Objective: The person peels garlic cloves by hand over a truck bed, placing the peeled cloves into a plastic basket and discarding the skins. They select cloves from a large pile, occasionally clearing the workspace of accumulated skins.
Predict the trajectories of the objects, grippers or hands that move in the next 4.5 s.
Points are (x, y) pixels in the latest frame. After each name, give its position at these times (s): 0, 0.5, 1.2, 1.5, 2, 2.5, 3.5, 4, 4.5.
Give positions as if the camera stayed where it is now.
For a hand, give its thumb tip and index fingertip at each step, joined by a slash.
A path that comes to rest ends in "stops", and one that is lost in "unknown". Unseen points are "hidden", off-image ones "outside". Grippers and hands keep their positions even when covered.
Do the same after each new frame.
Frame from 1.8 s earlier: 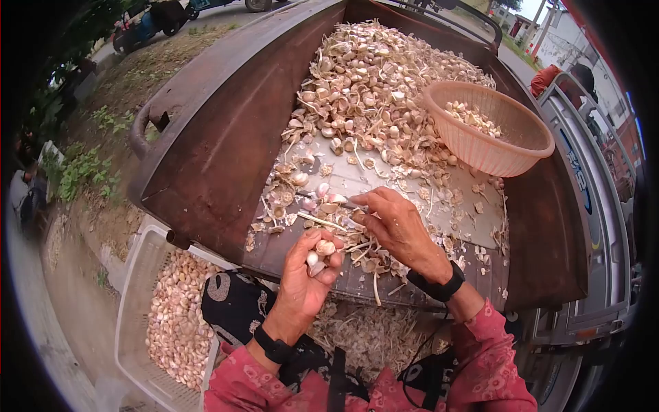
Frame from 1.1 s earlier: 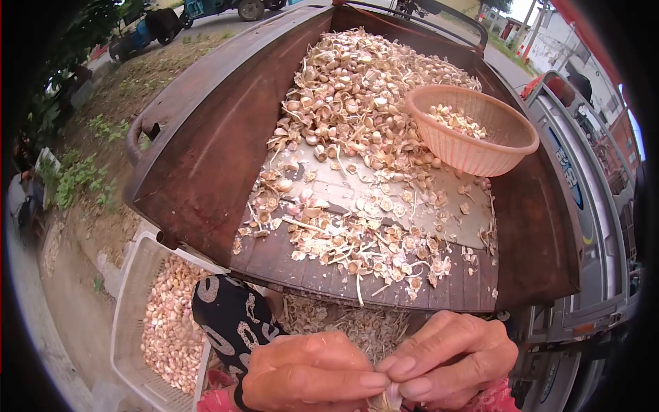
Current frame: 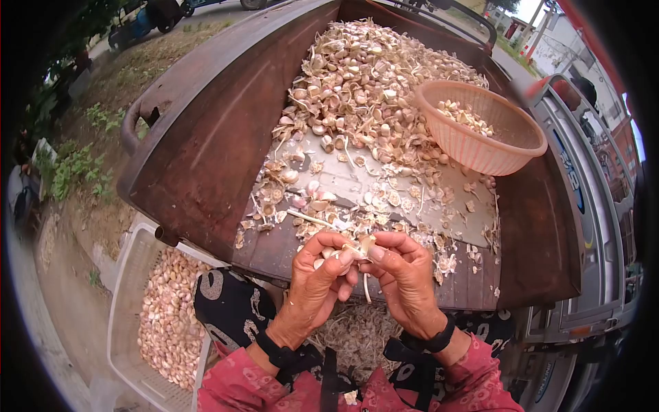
handful of garlic cloves: (325, 259) (316, 256) (314, 247) (308, 243) (318, 250) (312, 256) (310, 246) (315, 248) (318, 246)
garlic clove with pinkish skin: (362, 248) (387, 229) hidden hidden hidden hidden hidden hidden hidden
pale garlic clove: hidden hidden hidden hidden hidden hidden (341, 181) (350, 214) hidden
left hand: (348, 253)/(348, 244) (342, 253)/(340, 240) (317, 230)/(319, 218) (307, 220)/(313, 214) (317, 226)/(325, 223) (307, 221)/(321, 229) (302, 214)/(310, 221) (311, 221)/(315, 221) (314, 223)/(319, 220)
right hand: (376, 250)/(372, 237) (402, 231)/(396, 217) (455, 124)/(447, 100) (375, 197)/(369, 190) (379, 219)/(373, 215) (341, 195)/(334, 189) (349, 181)/(345, 171) (362, 212)/(352, 204) unknown

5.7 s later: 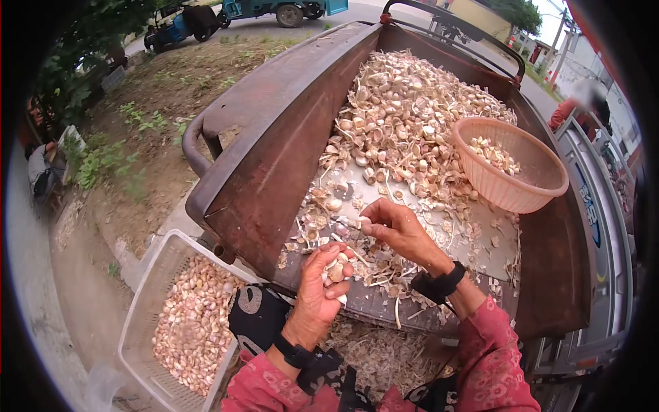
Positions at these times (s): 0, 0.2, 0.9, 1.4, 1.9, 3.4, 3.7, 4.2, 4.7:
handful of garlic cloves: (336, 271) (337, 273) (341, 280) (256, 338) hidden hidden hidden hidden hidden
white garlic clove: (364, 222) (388, 347) hidden hidden hidden hidden hidden hidden hidden
handful of garlic cloves: hidden hidden hidden hidden hidden (390, 344) (335, 285) (321, 261) (320, 258)
left hand: (332, 248)/(339, 247) (334, 250)/(340, 250) (336, 261)/(344, 258) (242, 307)/(258, 312) (179, 323)/(176, 306) (382, 351)/(385, 334) (321, 261)/(334, 262) (315, 247)/(322, 242) (338, 247)/(346, 239)
right hand: (363, 228)/(365, 222) (396, 353)/(381, 326) unknown

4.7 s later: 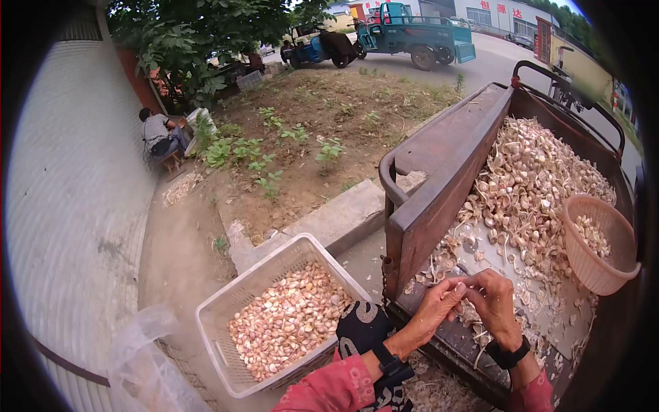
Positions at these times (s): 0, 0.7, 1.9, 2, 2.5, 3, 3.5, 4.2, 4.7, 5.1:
left hand: (461, 286)/(466, 283) (447, 272)/(452, 276) (465, 293)/(465, 293) (468, 297)/(468, 296) (468, 293)/(472, 290) (466, 317)/(479, 303) (472, 297)/(473, 287) (448, 277)/(452, 287) (446, 275)/(451, 271) (463, 280)/(465, 277)
right hand: (468, 288)/(469, 282) (472, 243)/(474, 236) (473, 292)/(477, 293) (479, 292)/(479, 296) (519, 349)/(526, 325) unknown

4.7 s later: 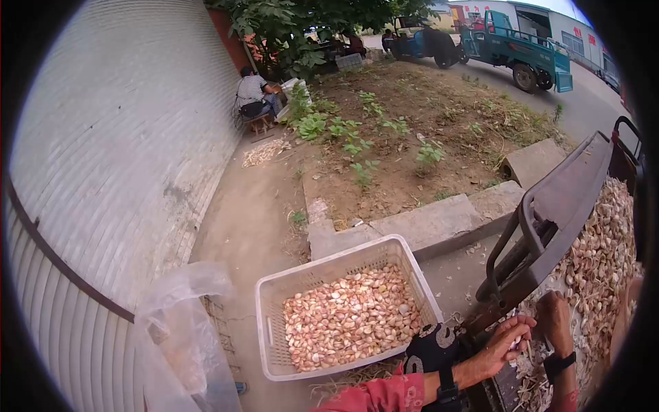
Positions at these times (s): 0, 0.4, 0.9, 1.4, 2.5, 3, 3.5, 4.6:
left hand: (526, 324)/(531, 322) (540, 335)/(541, 332) (541, 341)/(544, 338) (522, 315)/(529, 318) (516, 320)/(519, 325) (532, 326)/(535, 325) (544, 342)/(543, 344) (531, 319)/(538, 324)
right hand: (542, 307)/(545, 306) (548, 337)/(549, 329) (544, 346)/(548, 320) (545, 323)/(550, 300) (565, 319)/(569, 309) (573, 315)/(574, 303) (552, 348)/(551, 338) (546, 353)/(550, 342)

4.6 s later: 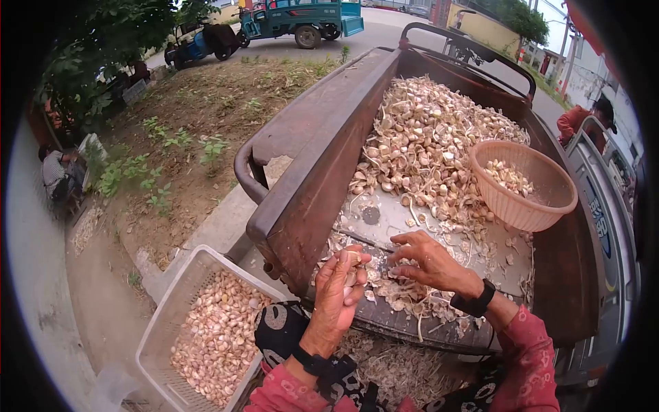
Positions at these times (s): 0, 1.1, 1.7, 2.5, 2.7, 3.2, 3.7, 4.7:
handful of garlic cloves: (350, 276) (350, 268) (355, 275) (357, 268) (355, 270) (351, 284) (358, 280) (385, 284)
left hand: (342, 254)/(357, 251) (340, 248)/(353, 246) (358, 260)/(360, 249) (354, 246)/(359, 247) (350, 248)/(358, 250) (353, 259)/(353, 252) (361, 258)/(362, 253) (406, 281)/(400, 277)
right hand: (398, 267)/(394, 255) (366, 208)/(364, 202) (380, 214)/(377, 211) (405, 200)/(399, 180) (394, 228)/(384, 215) (417, 246)/(415, 240) (401, 254)/(405, 249) (412, 269)/(406, 271)

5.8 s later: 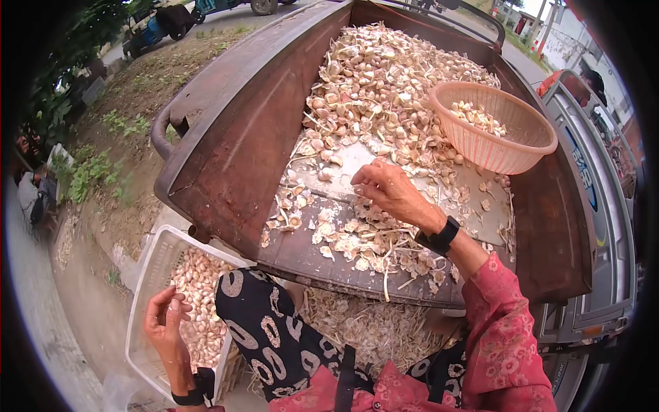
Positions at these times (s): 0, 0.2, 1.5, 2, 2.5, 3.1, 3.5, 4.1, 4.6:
garlic clove with papery skin: (358, 188) (371, 231) (394, 266) hidden hidden (367, 241) (341, 217) hidden hidden
small garlic clove: hidden hidden hidden hidden hidden hidden (360, 180) (372, 211) (380, 221)
left hand: (177, 304)/(172, 290) (276, 282)/(278, 262) (392, 275)/(385, 250) outside unknown
right hand: (363, 194)/(361, 187) (377, 226)/(370, 222) (393, 286)/(392, 267) outside unknown

